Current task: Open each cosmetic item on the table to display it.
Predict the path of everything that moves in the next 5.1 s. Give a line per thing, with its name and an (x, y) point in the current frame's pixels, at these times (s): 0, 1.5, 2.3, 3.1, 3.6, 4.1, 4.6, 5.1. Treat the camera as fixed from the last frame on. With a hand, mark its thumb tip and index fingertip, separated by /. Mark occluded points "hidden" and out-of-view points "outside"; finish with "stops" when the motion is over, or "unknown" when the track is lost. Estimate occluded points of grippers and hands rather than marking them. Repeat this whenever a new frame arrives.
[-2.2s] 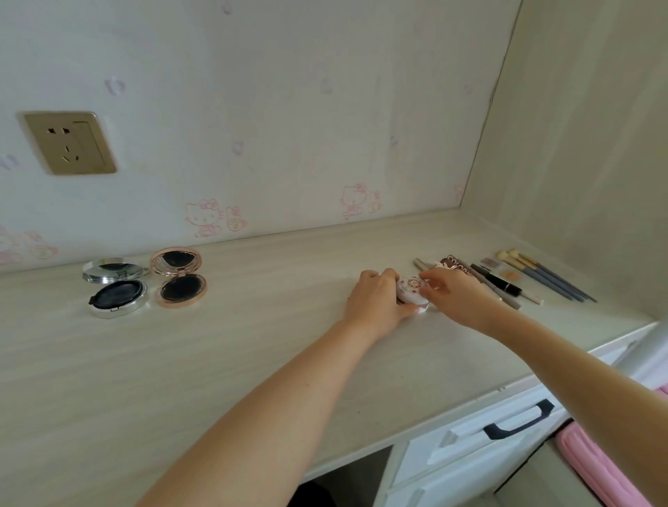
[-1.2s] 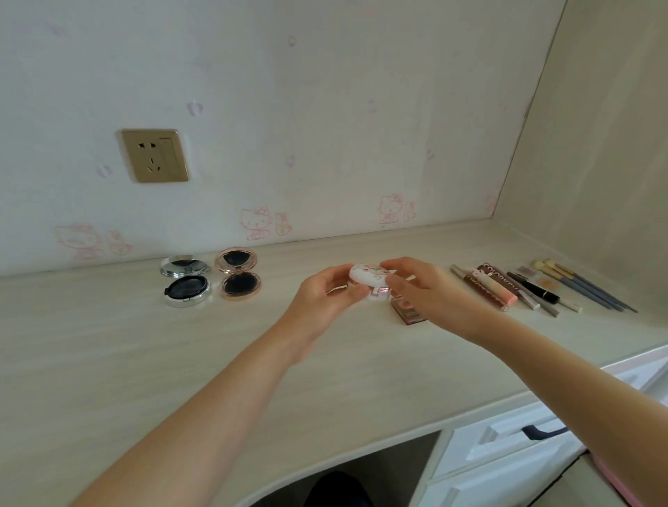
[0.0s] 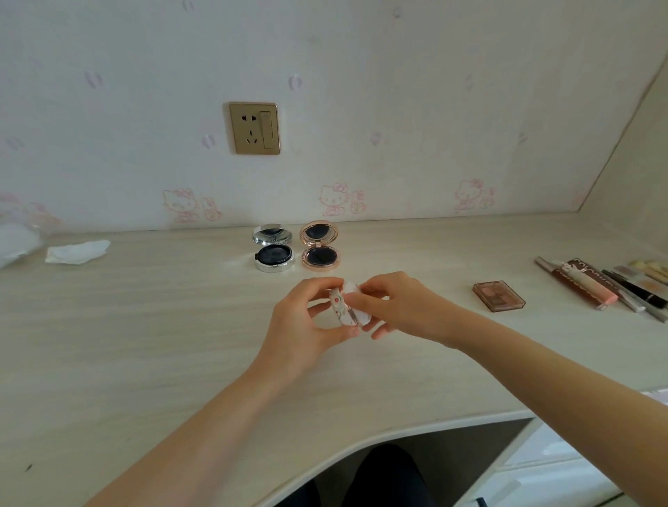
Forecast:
white patterned round compact: (349, 305) (347, 307) (348, 305) (350, 317) (345, 319) stops
left hand: (361, 333)/(344, 281) (342, 299)/(345, 300) (349, 325)/(340, 303) (353, 342)/(328, 286) (345, 340)/(325, 300) (341, 340)/(338, 313) (344, 339)/(339, 313) (347, 337)/(339, 313)
right hand: (345, 293)/(347, 305) (339, 324)/(339, 274) (341, 329)/(342, 293) (340, 322)/(338, 294) (335, 309)/(334, 295) (337, 279)/(339, 286) (339, 284)/(350, 288) (363, 299)/(365, 278)

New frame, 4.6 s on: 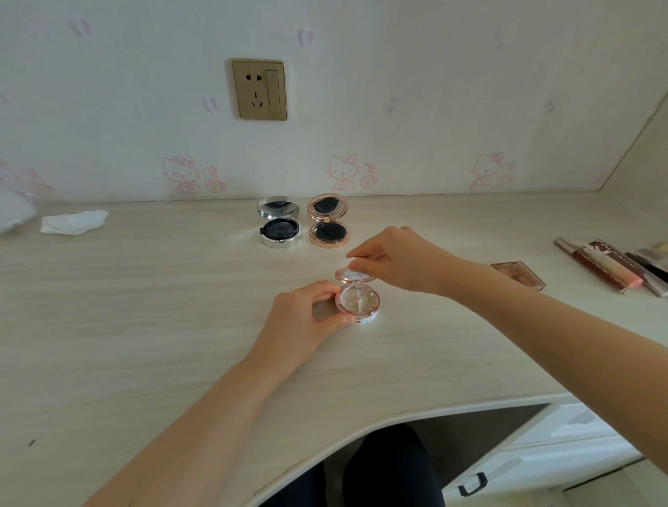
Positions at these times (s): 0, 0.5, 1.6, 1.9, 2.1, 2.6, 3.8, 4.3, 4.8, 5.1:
white patterned round compact: (358, 294) (359, 294) (384, 239) (386, 228) (382, 224) stops
brown four-shade eyeshadow palette: (520, 275) (520, 275) (520, 275) (520, 275) (520, 275) (520, 275) (520, 277) (528, 273) (452, 274) (389, 281)
left hand: (356, 318)/(350, 292) (359, 316)/(351, 292) (384, 257)/(371, 253) (383, 240)/(374, 233) (378, 235)/(367, 232) (375, 230)/(364, 224) (510, 268)/(488, 264) (508, 278)/(509, 257) (430, 260)/(432, 257) (366, 271)/(378, 271)
right hand: (352, 261)/(362, 266) (377, 277)/(379, 256) (387, 255)/(390, 245) (389, 243)/(396, 232) (384, 237)/(392, 226) (380, 231)/(391, 219) (540, 273)/(534, 281) (546, 272)/(541, 269) (470, 271)/(458, 249) (409, 276)/(397, 256)

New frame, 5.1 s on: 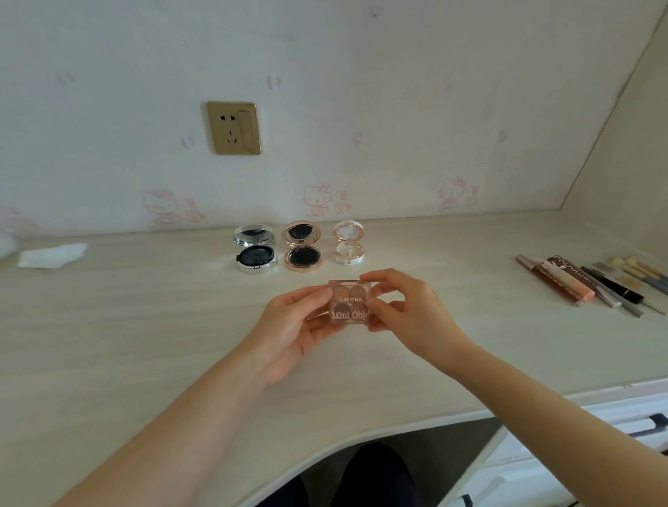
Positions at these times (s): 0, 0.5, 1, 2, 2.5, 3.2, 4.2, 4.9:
brown four-shade eyeshadow palette: (350, 302) (313, 319) (299, 312) (312, 317) (324, 332) (324, 331) (297, 315) (259, 290)
left hand: (330, 294)/(343, 293) (292, 312)/(305, 311) (277, 298)/(305, 305) (291, 307)/(309, 305) (314, 349)/(306, 328) (311, 350)/(305, 332) (283, 326)/(285, 305) (244, 298)/(245, 281)
right hand: (371, 297)/(360, 279) (318, 327)/(312, 290) (296, 338)/(298, 289) (315, 288)/(300, 283) (322, 299)/(311, 295) (321, 292)/(309, 289) (315, 327)/(303, 301) (273, 295)/(268, 279)

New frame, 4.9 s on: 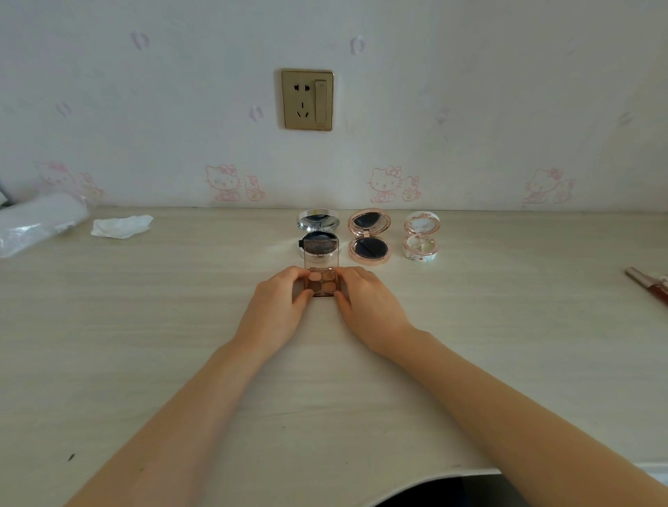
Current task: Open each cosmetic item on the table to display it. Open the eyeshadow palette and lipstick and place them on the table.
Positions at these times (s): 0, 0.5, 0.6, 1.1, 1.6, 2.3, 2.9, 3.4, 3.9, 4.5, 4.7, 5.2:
mauve single eyeshadow in clear square case: outside outside outside outside outside outside outside outside outside (505, 310) (470, 315) (443, 322)
left hand: (309, 289)/(311, 271) (310, 288)/(306, 275) (318, 288)/(317, 274) (485, 311)/(489, 286) outside outside outside outside (667, 279)/(661, 277) (501, 293)/(515, 306) (465, 298)/(480, 309) (436, 311)/(455, 321)
right hand: (340, 289)/(334, 271) (358, 298)/(358, 267) (379, 302)/(376, 271) (565, 328)/(557, 294) outside outside outside outside outside (505, 326)/(507, 289) (467, 332)/(469, 295) (438, 337)/(438, 300)

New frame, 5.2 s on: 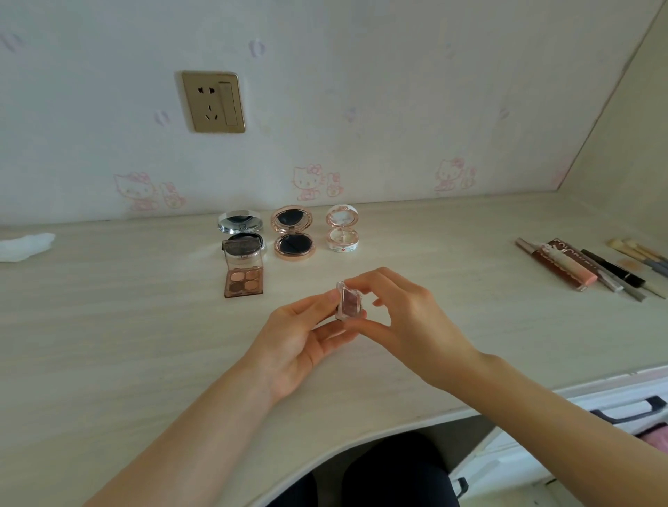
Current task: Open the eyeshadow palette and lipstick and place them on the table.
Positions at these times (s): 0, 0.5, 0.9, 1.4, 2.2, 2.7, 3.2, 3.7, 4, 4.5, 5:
mauve single eyeshadow in clear square case: (350, 303) (339, 296) (321, 288) (311, 299) (309, 299) (306, 289) (302, 279) stops
left hand: (340, 294)/(359, 301) (328, 289)/(346, 292) (302, 284)/(300, 274) (300, 313)/(298, 306) (298, 312)/(299, 305) (293, 302)/(293, 297) (290, 290)/(290, 287) (299, 295)/(300, 289) (357, 294)/(361, 286) (505, 288)/(510, 274) (612, 259)/(614, 259)
right hand: (345, 317)/(344, 284) (354, 279)/(341, 266) (331, 261)/(319, 258) (305, 270)/(303, 271) (321, 284)/(320, 261) (315, 294)/(319, 282) (310, 283)/(318, 274) (329, 285)/(330, 271) (390, 301)/(388, 278) (561, 297)/(555, 271) outside/(663, 268)

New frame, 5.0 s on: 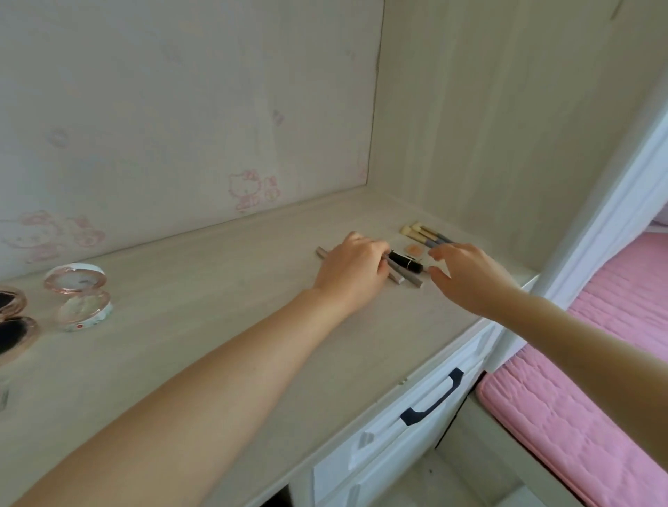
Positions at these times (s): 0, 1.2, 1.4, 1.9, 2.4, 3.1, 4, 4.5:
orange single eyeshadow in clear square case: (413, 251) (419, 236) (405, 228) (305, 254) (109, 364) outside outside outside
left hand: (382, 257)/(388, 254) (417, 237)/(410, 229) (408, 223)/(401, 216) (295, 252)/(304, 248) (86, 372)/(115, 360) outside outside outside
right hand: (433, 263)/(428, 251) (421, 238)/(428, 234) (407, 227)/(418, 227) (312, 263)/(316, 256) (128, 367)/(136, 360) outside/(4, 419) outside outside

